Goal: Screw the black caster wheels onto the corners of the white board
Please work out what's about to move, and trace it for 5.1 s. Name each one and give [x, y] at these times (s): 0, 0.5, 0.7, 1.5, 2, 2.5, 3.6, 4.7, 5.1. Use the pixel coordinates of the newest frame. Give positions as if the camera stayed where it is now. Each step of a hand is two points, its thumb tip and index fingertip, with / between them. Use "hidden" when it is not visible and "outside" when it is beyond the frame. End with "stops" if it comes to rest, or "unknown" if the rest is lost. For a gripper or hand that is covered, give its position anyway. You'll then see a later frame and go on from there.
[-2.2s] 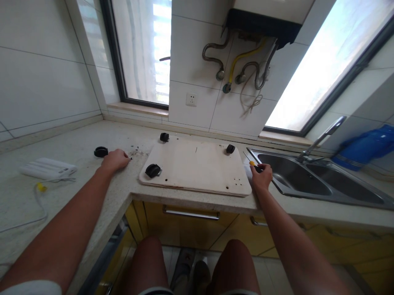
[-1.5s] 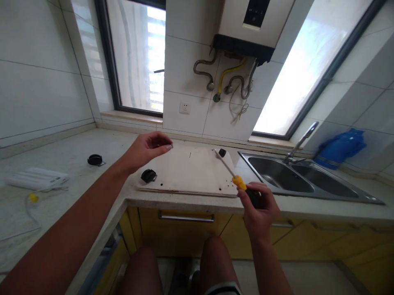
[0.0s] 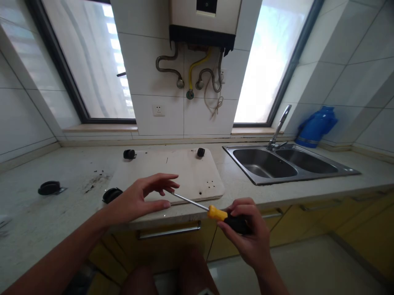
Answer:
yellow and black screwdriver: [218, 214] [236, 149] [226, 136] [210, 131] [208, 132] stops
small dark screw: [171, 192] [217, 152] [218, 150] [210, 152] stops
left hand: [171, 202]/[178, 179] [201, 145]/[200, 145] [203, 146]/[201, 146] [203, 150]/[200, 148] [203, 157]/[202, 148] [202, 158]/[202, 149] [200, 157]/[201, 147] [200, 155]/[201, 147] [198, 154]/[199, 146]
right hand: [222, 218]/[233, 216] [230, 147]/[245, 141] [223, 128]/[227, 123] [209, 124]/[207, 119] stops

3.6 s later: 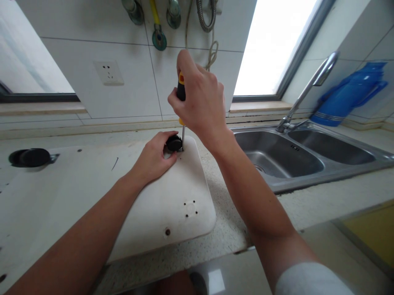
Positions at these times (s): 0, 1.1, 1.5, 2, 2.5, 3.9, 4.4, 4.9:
small dark screw: [183, 150] [185, 149] [184, 149] [183, 149] [183, 149] [176, 150] stops
right hand: [180, 91]/[173, 78] [182, 91]/[173, 78] [182, 91]/[174, 77] [178, 92]/[172, 77] [176, 94]/[167, 80] [163, 96]/[159, 78] [169, 88]/[161, 71] [172, 94]/[167, 79]

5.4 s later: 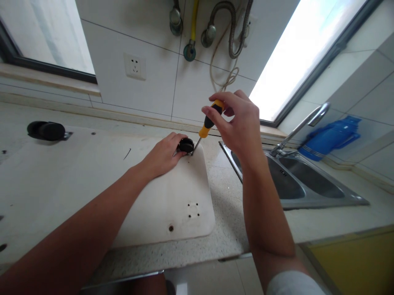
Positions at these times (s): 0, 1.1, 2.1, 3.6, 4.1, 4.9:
right hand: [206, 107]/[207, 100] [208, 112]/[199, 97] [206, 116]/[199, 95] unknown

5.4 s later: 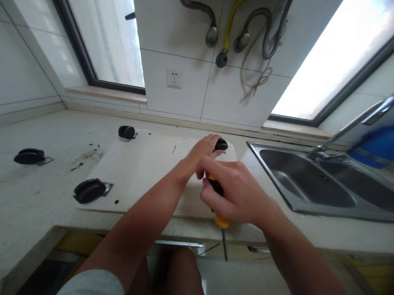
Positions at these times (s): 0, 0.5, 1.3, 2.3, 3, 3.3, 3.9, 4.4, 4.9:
yellow and black screwdriver: [220, 212] [258, 170] [244, 160] [247, 159] [245, 162] [244, 162] [246, 161] [251, 161] [254, 117]
left hand: [221, 150]/[224, 141] [220, 150]/[223, 142] [218, 147]/[222, 138] [218, 147]/[223, 137] [217, 146]/[221, 137] [217, 146]/[221, 136] [219, 149]/[221, 137] [217, 147]/[219, 138] [214, 146]/[217, 139]
right hand: [210, 183]/[204, 183] [275, 162]/[266, 163] [258, 156]/[253, 161] [248, 160]/[249, 163] [253, 157]/[253, 163] [254, 157]/[253, 158] [256, 158]/[256, 159] [267, 156]/[266, 158] [255, 101]/[264, 92]

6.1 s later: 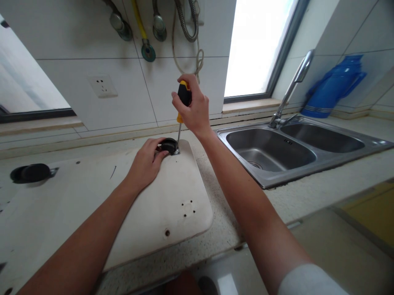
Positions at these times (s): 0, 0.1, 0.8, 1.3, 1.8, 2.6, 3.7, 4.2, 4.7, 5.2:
yellow and black screwdriver: [182, 111] [182, 110] [175, 112] stops
right hand: [173, 91]/[177, 82] [173, 91]/[176, 82] [165, 93]/[164, 81] [169, 86]/[166, 88] [164, 85]/[167, 91] [164, 82]/[163, 90] [171, 89]/[170, 94] [166, 92]/[166, 90] [162, 92]/[168, 94] [160, 95]/[169, 95]

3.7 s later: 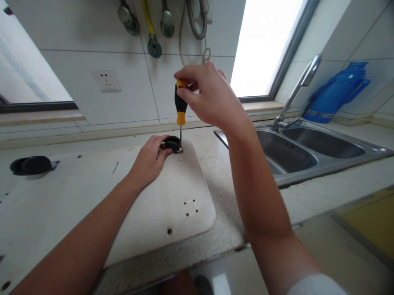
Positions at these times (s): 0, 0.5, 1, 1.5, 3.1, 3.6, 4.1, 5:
left hand: [169, 148]/[171, 138] [170, 148]/[171, 139] [169, 148]/[171, 139] [171, 149]/[171, 138] outside outside outside unknown
right hand: [179, 86]/[177, 91] [174, 89]/[174, 87] [169, 89]/[176, 92] [167, 92]/[176, 92] unknown

